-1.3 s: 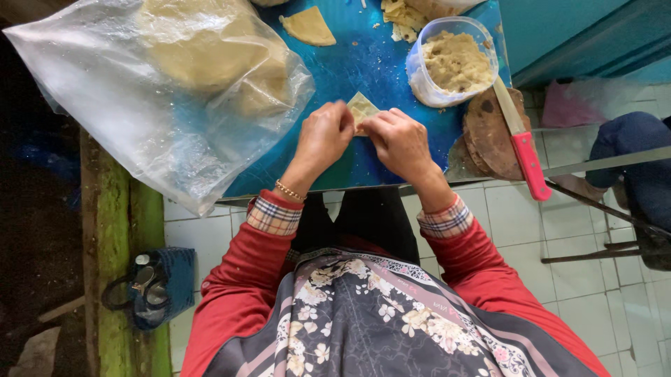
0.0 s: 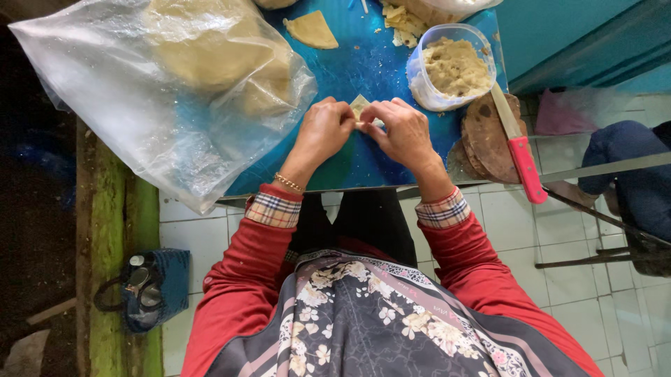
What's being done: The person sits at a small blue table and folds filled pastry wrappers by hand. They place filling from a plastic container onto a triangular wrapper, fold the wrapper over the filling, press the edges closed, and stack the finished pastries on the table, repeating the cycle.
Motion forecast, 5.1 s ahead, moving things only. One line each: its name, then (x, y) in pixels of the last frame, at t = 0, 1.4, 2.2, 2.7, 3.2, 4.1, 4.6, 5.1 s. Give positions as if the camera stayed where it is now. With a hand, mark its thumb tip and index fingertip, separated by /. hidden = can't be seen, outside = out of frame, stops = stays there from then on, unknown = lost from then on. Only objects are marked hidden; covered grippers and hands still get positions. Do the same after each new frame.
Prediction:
triangular pastry wrapper: (361, 112) (359, 112) (357, 112) (373, 69) hidden hidden hidden hidden
left hand: (351, 118)/(350, 118) (350, 113)/(348, 112) (350, 117)/(343, 99) (347, 121)/(344, 117) (342, 105)/(339, 95) unknown
right hand: (363, 127)/(367, 120) (362, 117)/(364, 114) (356, 114)/(359, 105) (379, 59)/(375, 60) unknown

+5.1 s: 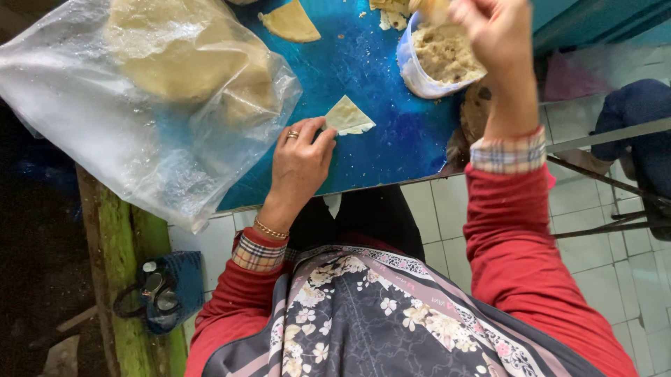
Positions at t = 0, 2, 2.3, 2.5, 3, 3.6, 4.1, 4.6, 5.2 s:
pinch of orange-brown filling: (433, 9) (353, 127) (349, 127) (349, 127) (347, 126) (347, 127) (346, 126) hidden hidden
left hand: (332, 143)/(332, 131) (337, 139)/(341, 125) (329, 136)/(324, 130) (331, 136)/(323, 130) (333, 132)/(323, 125) (332, 125)/(323, 124) (334, 126)/(324, 122) (351, 127)/(342, 122) (347, 135)/(343, 124)

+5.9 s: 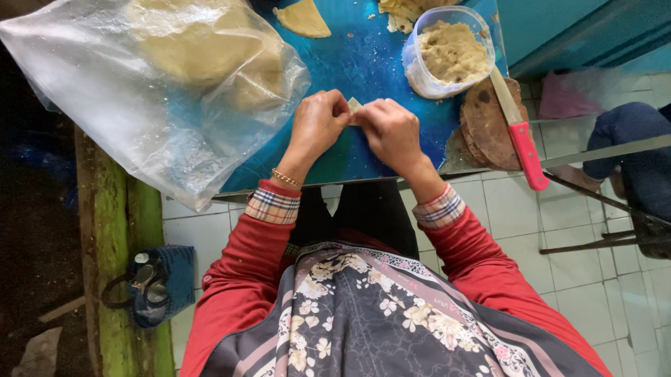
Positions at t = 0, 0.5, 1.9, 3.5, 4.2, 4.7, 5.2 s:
stack of triangular pastry wrappers: (303, 19) (303, 19) (303, 19) (303, 19) (335, 44) (349, 99) (353, 105)
left hand: (349, 115)/(342, 113) (353, 126)/(346, 120) (351, 118)/(347, 118) (335, 116)/(343, 102) (334, 90)/(330, 74) (343, 108)/(348, 108) (359, 117)/(352, 114)
right hand: (360, 117)/(358, 115) (356, 120)/(359, 118) (357, 121)/(362, 116) (321, 14)/(323, 16) (352, 40)/(348, 39) (356, 114)/(358, 104) (366, 117)/(368, 110)

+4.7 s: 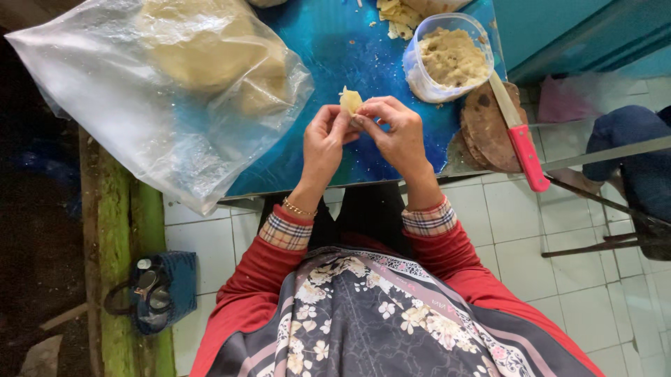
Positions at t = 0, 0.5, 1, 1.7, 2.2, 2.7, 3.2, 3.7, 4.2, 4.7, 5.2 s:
stack of triangular pastry wrappers: (351, 104) (355, 109) (358, 122) (333, 115) (346, 113) (359, 131) (358, 135) (374, 121) (399, 95) (341, 75) (335, 83)
triangular pastry wrapper: hidden hidden (373, 108) (356, 96) (365, 98) stops
triangular pastry wrapper: hidden hidden hidden hidden hidden hidden hidden (344, 121) (339, 112) (329, 111) (383, 119)
left hand: (345, 112)/(350, 113) (361, 122)/(354, 119) (357, 124)/(354, 126) (322, 114)/(329, 115) (343, 123)/(348, 123) (350, 133)/(351, 132) (353, 135)/(350, 133) (333, 124)/(333, 123) (326, 116)/(327, 114) (321, 119)/(316, 117) (360, 131)/(361, 116)
right hand: (359, 118)/(360, 108) (368, 121)/(370, 114) (386, 115)/(381, 111) (358, 115)/(360, 105) (358, 130)/(361, 120) (371, 130)/(366, 125) (372, 134)/(367, 127) (395, 115)/(390, 106) (418, 93)/(419, 81) (355, 78)/(348, 62) (394, 110)/(383, 98)

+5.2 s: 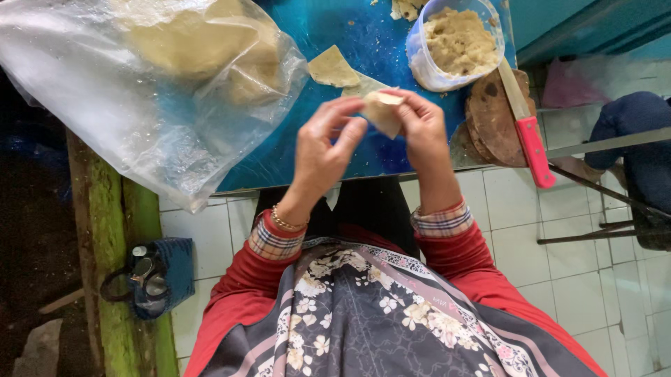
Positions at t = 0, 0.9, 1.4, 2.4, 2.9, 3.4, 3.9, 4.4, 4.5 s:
stack of triangular pastry wrappers: (332, 69) (332, 69) (332, 69) (328, 66) (338, 79) (364, 120) (365, 133) stops
triangular pastry wrapper: (384, 111) (390, 70) (404, 77) (359, 113) stops
left hand: (359, 123)/(360, 106) (339, 120)/(343, 108) (342, 121)/(343, 106) (338, 125)/(341, 112) (330, 101)/(330, 91) (355, 130)/(355, 123) (358, 137)/(360, 136) (358, 140)/(354, 133) (361, 140)/(354, 133)
right hand: (395, 98)/(384, 85) (391, 83)/(387, 64) (411, 72)/(405, 60) (342, 75)/(344, 67) (349, 74)/(350, 71) (363, 128)/(368, 122) (377, 134)/(380, 129) stops

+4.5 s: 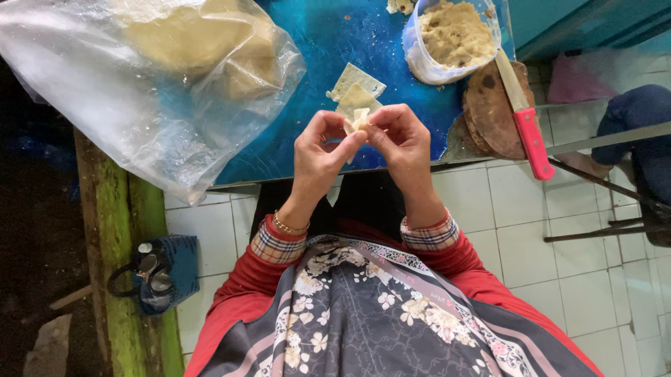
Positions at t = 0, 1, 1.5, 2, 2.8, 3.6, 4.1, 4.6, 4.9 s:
stack of triangular pastry wrappers: (358, 126) (354, 118) (353, 114) (300, 108) (308, 115) (305, 115) (306, 116) (310, 118) (310, 122)
triangular pastry wrapper: hidden (382, 111) (393, 106) (394, 102) (349, 134) (348, 133) (351, 135) (361, 142) (356, 134)
left hand: (358, 133)/(350, 126) (338, 124)/(328, 111) (334, 122)/(326, 118) (301, 111)/(285, 101) (309, 116)/(299, 109) (307, 116)/(298, 109) (308, 118)/(299, 111) (313, 120)/(302, 113) (319, 124)/(310, 117)
right hand: (369, 126)/(374, 119) (392, 117)/(392, 108) (412, 110)/(409, 101) (388, 112)/(392, 107) (356, 114)/(358, 106) (351, 113)/(350, 105) (362, 124)/(362, 123) (363, 126)/(365, 122) (358, 113)/(355, 106)

